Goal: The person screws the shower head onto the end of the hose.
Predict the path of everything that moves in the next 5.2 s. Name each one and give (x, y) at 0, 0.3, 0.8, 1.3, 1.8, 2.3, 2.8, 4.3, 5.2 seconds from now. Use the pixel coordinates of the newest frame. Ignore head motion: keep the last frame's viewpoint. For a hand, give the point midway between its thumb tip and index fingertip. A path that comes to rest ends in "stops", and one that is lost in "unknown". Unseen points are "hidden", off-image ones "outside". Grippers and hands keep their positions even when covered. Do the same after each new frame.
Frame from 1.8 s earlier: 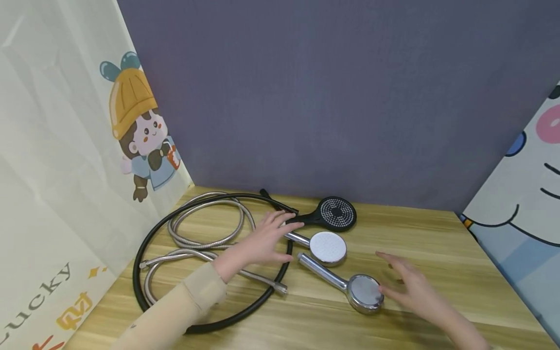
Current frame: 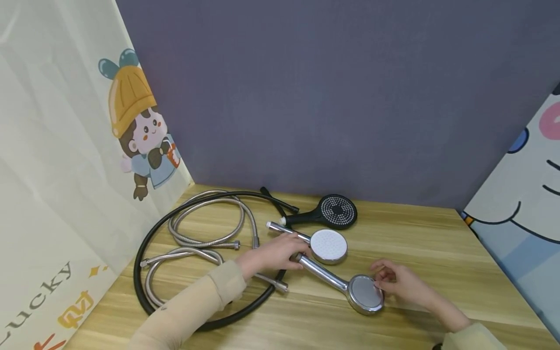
chrome shower head with gray face: (348, 287) (347, 288) (342, 286) (342, 280) (346, 267) (350, 255) (349, 241) (349, 230) (348, 241)
left hand: (310, 264) (307, 268) (300, 270) (298, 266) (298, 258) (298, 252) (296, 252) (311, 261) (324, 271)
right hand: (375, 280) (371, 284) (366, 296) (366, 288) (372, 276) (380, 261) (391, 244) (388, 223) (383, 226)

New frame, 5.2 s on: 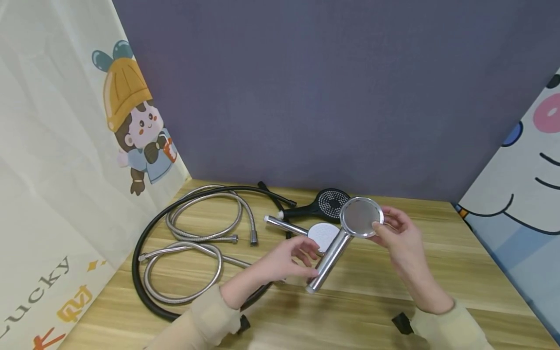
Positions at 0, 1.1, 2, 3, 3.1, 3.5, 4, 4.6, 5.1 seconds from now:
chrome shower head with gray face: (346, 234) (339, 232) (335, 223) (341, 224) (341, 225) (345, 223) (352, 223) (351, 227) (360, 225)
left hand: (321, 264) (328, 265) (328, 257) (333, 257) (333, 258) (335, 259) (337, 270) (333, 272) (310, 276)
right hand: (379, 219) (368, 214) (352, 236) (340, 244) (341, 244) (344, 243) (351, 240) (349, 244) (358, 242)

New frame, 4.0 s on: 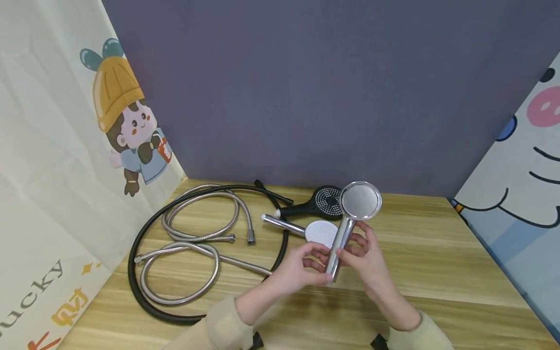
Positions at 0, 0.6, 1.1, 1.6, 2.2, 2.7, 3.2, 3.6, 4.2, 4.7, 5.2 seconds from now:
chrome shower head with gray face: (349, 221) (348, 224) (357, 222) (365, 222) (366, 222) (368, 222) (368, 221) (373, 218) (374, 210) (379, 208) (379, 208)
silver metal hose: (178, 246) (178, 246) (178, 246) (178, 246) (178, 246) (178, 247) (178, 247) (181, 249) (193, 253) (208, 252) (211, 252)
left hand: (335, 268) (330, 270) (308, 275) (282, 271) (273, 277) (271, 280) (274, 274) (279, 265) (292, 254) (305, 251) (311, 249)
right hand: (348, 238) (346, 242) (355, 240) (363, 239) (364, 238) (366, 239) (367, 237) (370, 233) (370, 223) (374, 217) (373, 215)

